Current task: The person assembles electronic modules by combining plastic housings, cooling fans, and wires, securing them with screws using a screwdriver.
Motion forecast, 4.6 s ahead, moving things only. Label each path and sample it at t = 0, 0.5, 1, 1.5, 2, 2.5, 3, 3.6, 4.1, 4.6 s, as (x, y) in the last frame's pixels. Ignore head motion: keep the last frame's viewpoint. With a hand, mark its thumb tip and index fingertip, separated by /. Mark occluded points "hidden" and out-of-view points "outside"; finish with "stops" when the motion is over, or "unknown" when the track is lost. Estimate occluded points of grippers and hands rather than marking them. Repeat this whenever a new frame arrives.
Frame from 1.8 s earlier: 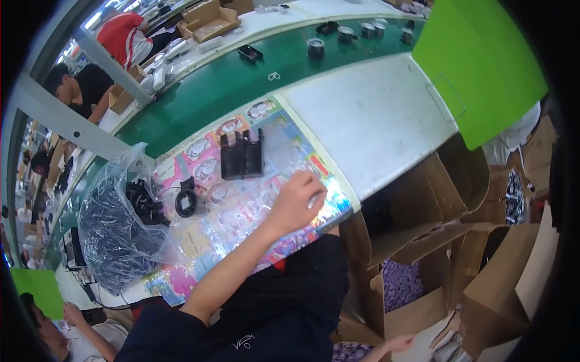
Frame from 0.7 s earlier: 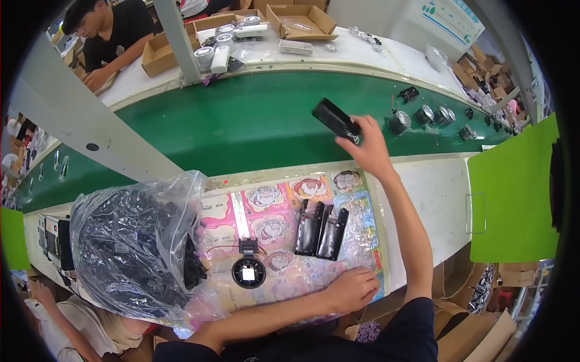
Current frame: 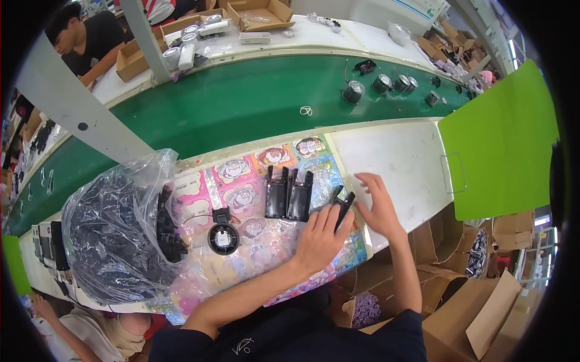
black plastic handle housing: (276, 194) (276, 194) (276, 194) (276, 194) (277, 195) (242, 214) (266, 252) (272, 255) (281, 254) (296, 254)
round black fan head with wires: (223, 238) (223, 238) (223, 238) (245, 251) (339, 243) (331, 246) (311, 246) (313, 254) (324, 255) (337, 239)
round black fan head with wires: (353, 91) (352, 92) (367, 154) stops
left hand: (341, 229)/(349, 211) (337, 224)/(346, 206) (307, 246)/(309, 239) (256, 250)/(229, 231) (270, 203)/(254, 179) (236, 222)/(237, 187) (261, 265)/(270, 234) (281, 260)/(284, 239) (292, 258)/(296, 236) (305, 253)/(306, 225)
right hand: (361, 203)/(357, 175) (341, 103)/(352, 82) (360, 165)/(367, 141) (259, 272)/(259, 235) (319, 250)/(342, 225) (316, 253)/(335, 225) (305, 256)/(311, 226) (314, 259)/(302, 236) (333, 254)/(307, 238) (342, 239)/(322, 223)

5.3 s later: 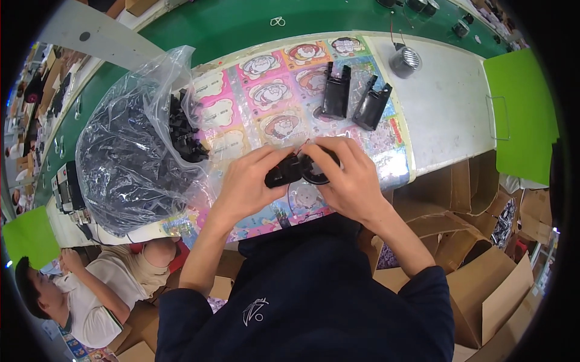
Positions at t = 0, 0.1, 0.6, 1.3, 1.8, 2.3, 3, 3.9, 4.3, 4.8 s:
black plastic handle housing: (282, 172) (283, 172) (260, 166) (260, 166) (268, 169) (279, 170) (281, 165) (296, 146) (302, 145) (292, 75)
round black fan head with wires: (319, 166) (320, 165) (325, 185) (331, 187) (332, 171) (320, 157) (331, 156) (338, 126) (348, 117) (306, 18)
left hand: (284, 186)/(293, 149) (282, 184)/(289, 152) (292, 197)/(299, 165) (295, 192)/(291, 182) (274, 185)/(267, 139) (276, 183)/(280, 147) (298, 176)/(296, 146) (310, 150)/(306, 125) (320, 146)/(313, 121) (299, 52)/(286, 41)
right hand: (325, 173)/(309, 146) (320, 177)/(311, 145) (337, 196)/(317, 162) (345, 199)/(325, 165) (344, 184)/(326, 150) (326, 170)/(310, 133) (343, 168)/(318, 130) (345, 133)/(313, 107) (366, 123)/(326, 94) (369, 79)/(367, 32)

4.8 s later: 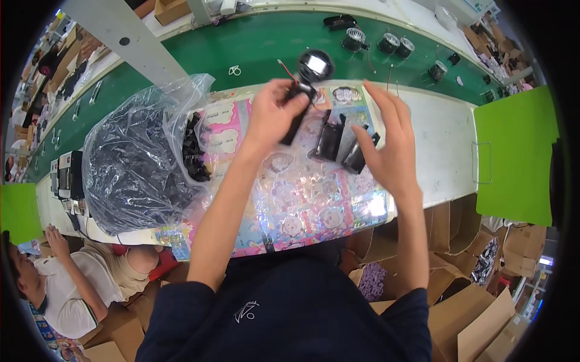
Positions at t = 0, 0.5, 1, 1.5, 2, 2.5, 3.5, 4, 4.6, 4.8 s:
black plastic handle housing: (295, 118) (254, 64) (228, 66) stops
black plastic handle housing: (340, 22) (340, 22) (340, 22) (308, 18) (291, 116) (282, 141) stops
round black fan head with wires: (314, 66) (255, 37) (232, 40) stops
round black fan head with wires: (394, 113) (394, 113) (394, 113) (394, 113) (395, 112) (345, 153) (233, 220) (250, 207) (256, 219) (262, 224)
small black hinge clip: hidden hidden hidden hidden hidden hidden hidden hidden (290, 181) (290, 194)
left hand: (304, 98)/(294, 85) (256, 49)/(245, 49) (310, 21)/(306, 6) (309, 33)/(293, 12) (294, 138)/(283, 106) (308, 188)/(291, 148) (253, 222)/(235, 202) (261, 215)/(249, 188) (267, 226)/(257, 197) (270, 230)/(268, 201)
right hand: (360, 130)/(364, 91) (384, 169)/(388, 164) (383, 173)/(385, 170) (362, 174)/(376, 163) (382, 119)/(404, 103) (333, 171)/(357, 136) (164, 180)/(152, 147) (214, 153)/(208, 140) (292, 192)/(277, 165) (296, 203)/(283, 174)

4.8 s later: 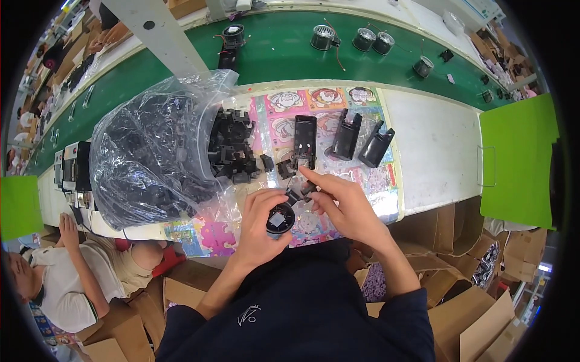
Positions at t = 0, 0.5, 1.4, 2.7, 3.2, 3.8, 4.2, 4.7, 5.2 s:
black plastic handle housing: (304, 140) (304, 140) (311, 139) (325, 182) (332, 179) (359, 152) (285, 78) (216, 63) hidden
round black fan head with wires: (279, 219) (300, 223) (341, 216) (371, 197) (381, 189) (407, 154) (302, 41) (218, 42) (215, 42)
small purple plastic piece: (450, 78) (450, 78) (450, 78) (450, 78) (450, 78) (450, 78) (450, 78) (435, 91) (414, 288)
small black hinge clip: (308, 189) (316, 198) (349, 191) (336, 187) (347, 181) (370, 153) (281, 62) hidden hidden
left hand: (285, 226)/(285, 196) (301, 231)/(309, 204) (303, 159)/(323, 140) (322, 202)/(330, 173) (334, 188)/(340, 171) (359, 161)/(358, 142) (281, 68)/(272, 59) (219, 56)/(211, 65) (207, 46)/(202, 53)
right hand: (314, 198)/(302, 169) (320, 206)/(316, 188) (351, 186)/(346, 179) (366, 213)/(347, 190) (367, 202)/(355, 184) (388, 168)/(392, 129) (420, 93)/(427, 76) (430, 94)/(433, 89) (413, 290)/(418, 292)

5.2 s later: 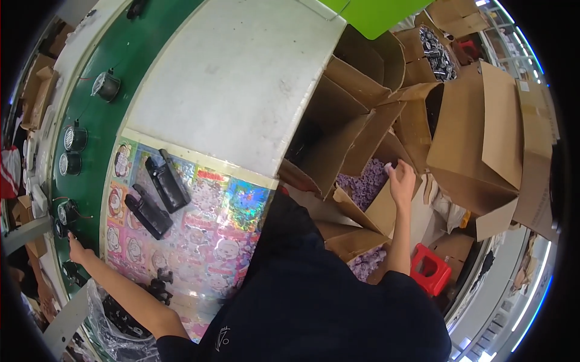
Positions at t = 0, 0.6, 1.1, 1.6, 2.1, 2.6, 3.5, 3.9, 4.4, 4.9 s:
round black fan head with wires: (67, 213) (67, 213) hidden hidden hidden (109, 260) (138, 317) (147, 316) (153, 312) (177, 310)
round black fan head with wires: (70, 164) (70, 164) (70, 164) (68, 177) (104, 140) (148, 109) stops
round black fan head with wires: (75, 138) (75, 138) (75, 138) (69, 159) (121, 125) (165, 109) stops
small black hinge clip: (164, 275) (164, 275) (164, 275) (164, 275) (164, 275) (164, 275) (173, 267) (180, 265) (182, 256) (184, 254)
left hand: (70, 230)/(74, 235) (60, 218)/(49, 220) (81, 191)/(75, 190) (86, 197)/(75, 200) (117, 208)/(116, 214) (120, 233)/(106, 225) (176, 276)/(130, 263) (185, 276)/(146, 264) (191, 271)/(152, 261) (185, 262)/(180, 255)
right hand: (392, 166)/(398, 161) (309, 102)/(307, 93) (81, 155)/(67, 151) (86, 180)/(66, 161) (130, 145)/(101, 115) (168, 232)/(146, 226) (183, 270)/(160, 260) (192, 268)/(161, 260) (188, 260)/(160, 248) (187, 259)/(172, 238)

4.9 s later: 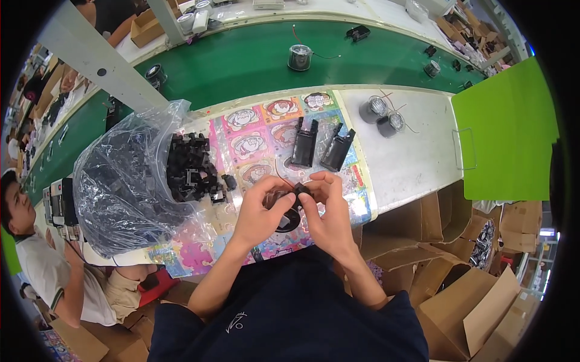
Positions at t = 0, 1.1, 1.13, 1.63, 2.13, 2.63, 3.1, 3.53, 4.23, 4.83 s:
black plastic handle housing: (304, 144) (303, 136) (302, 135) (290, 178) (290, 180) (293, 168) (296, 163) (276, 136) (214, 82) (214, 82)
round black fan head with wires: (284, 214) (351, 188) (352, 188) (346, 183) (337, 183) (338, 159) (341, 150) (315, 104) (211, 56) (211, 56)
round black fan head with wires: (299, 57) (299, 57) (299, 57) (299, 57) (299, 57) (299, 57) (299, 57) (299, 57) (299, 57) (255, 70)
small black hinge clip: (302, 192) (366, 174) (367, 173) (323, 183) (312, 183) (316, 167) (318, 160) (295, 120) hidden hidden
left hand: (292, 197)/(291, 189) (311, 139)/(291, 111) (310, 139)/(291, 110) (291, 196)/(304, 162) (301, 194)/(306, 166) (303, 174)/(308, 151) (308, 165)/(311, 146) (288, 127)/(281, 97) (205, 64)/(193, 58) (274, 91)/(275, 76)
right hand: (299, 197)/(311, 176) (345, 197)/(365, 172) (346, 197)/(366, 172) (338, 196)/(351, 164) (334, 200)/(330, 163) (337, 175)/(329, 141) (341, 165)/(344, 129) (347, 147)/(368, 112) (367, 160)/(370, 155) (346, 162)/(348, 158)

